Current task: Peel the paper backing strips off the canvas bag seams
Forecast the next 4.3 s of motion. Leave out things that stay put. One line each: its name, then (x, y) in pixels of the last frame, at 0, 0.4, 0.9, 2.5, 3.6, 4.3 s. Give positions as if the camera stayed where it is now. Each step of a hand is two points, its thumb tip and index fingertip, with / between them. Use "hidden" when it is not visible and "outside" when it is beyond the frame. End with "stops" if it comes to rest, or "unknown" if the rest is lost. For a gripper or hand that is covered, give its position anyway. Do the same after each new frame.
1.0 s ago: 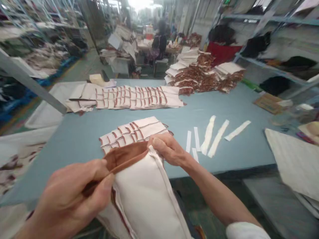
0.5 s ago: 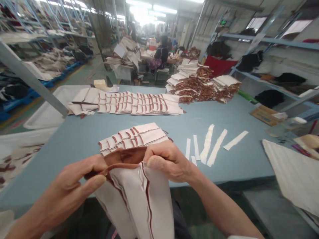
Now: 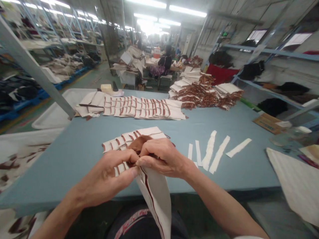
cream canvas bag with brown trim: (152, 186) (152, 199) (152, 195) (147, 201) (132, 185) (138, 193)
left hand: (136, 165)/(135, 176) (140, 169)/(140, 185) (142, 169)/(139, 188) unknown
right hand: (136, 161)/(145, 165) (140, 169)/(149, 173) (145, 180)/(156, 176) (129, 183)/(138, 175) (139, 185)/(143, 190) (142, 191)/(148, 193)

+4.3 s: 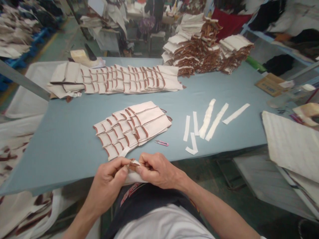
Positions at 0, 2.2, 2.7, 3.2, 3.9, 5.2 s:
cream canvas bag with brown trim: (132, 174) hidden hidden (156, 156) (152, 163) (141, 164)
white backing strip: (193, 145) (192, 141) (192, 136) (185, 143) (142, 139) (149, 144)
right hand: (137, 170)/(144, 172) (192, 135)/(195, 134) (190, 135)/(190, 135) (180, 141)/(180, 144) (150, 143)/(147, 131) (150, 137)/(151, 146)

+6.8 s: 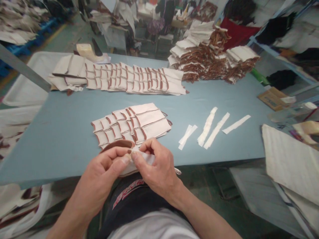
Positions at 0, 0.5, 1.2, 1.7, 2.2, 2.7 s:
cream canvas bag with brown trim: (131, 161) (136, 155) (144, 177) (133, 190) (136, 188) (140, 187)
white backing strip: (145, 158) (149, 165) (142, 166) (138, 189) (138, 190) (140, 186)
right hand: (134, 152)/(141, 156) (134, 152)/(142, 155) (124, 155)/(140, 148) (126, 171)/(127, 158) (130, 165)/(137, 166) (134, 163)/(138, 164)

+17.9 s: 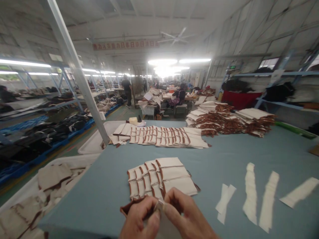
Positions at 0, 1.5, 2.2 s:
cream canvas bag with brown trim: (159, 219) (177, 238) (168, 230)
right hand: (158, 202)/(166, 211) (162, 217)/(173, 221) (169, 230)/(172, 222)

